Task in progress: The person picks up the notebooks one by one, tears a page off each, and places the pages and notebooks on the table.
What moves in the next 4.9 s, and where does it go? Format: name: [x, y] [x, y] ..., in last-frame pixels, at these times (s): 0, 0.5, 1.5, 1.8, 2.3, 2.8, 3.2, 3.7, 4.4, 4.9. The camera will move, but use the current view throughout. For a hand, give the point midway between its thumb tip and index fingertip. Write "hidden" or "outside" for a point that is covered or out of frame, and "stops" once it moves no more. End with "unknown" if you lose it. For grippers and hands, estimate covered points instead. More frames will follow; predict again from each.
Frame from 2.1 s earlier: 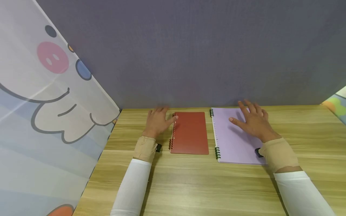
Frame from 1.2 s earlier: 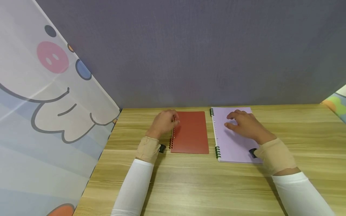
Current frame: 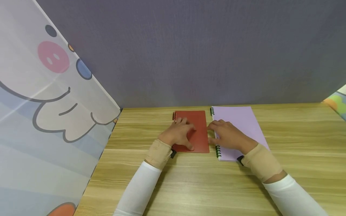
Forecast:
left hand: [195, 142] [196, 143] [195, 145] [195, 145] [194, 145] [194, 144] [194, 143] [199, 130] [197, 118] [195, 118]
right hand: [209, 137] [205, 143] [205, 146] [205, 146] [205, 146] [207, 139] [209, 136] [208, 132] [204, 123] [201, 131]

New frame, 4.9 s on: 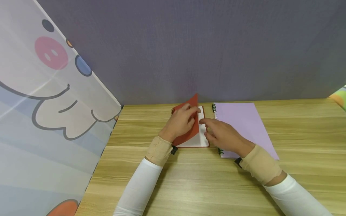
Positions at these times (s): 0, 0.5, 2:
left hand: [197, 115] [193, 111] [163, 103]
right hand: [203, 129] [205, 142] [205, 143]

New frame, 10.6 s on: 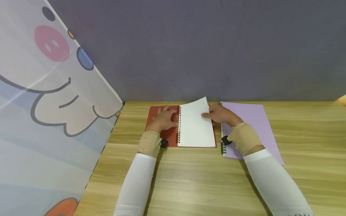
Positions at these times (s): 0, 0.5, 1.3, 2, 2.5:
right hand: [208, 118] [208, 124] [208, 124] [205, 121] [207, 126]

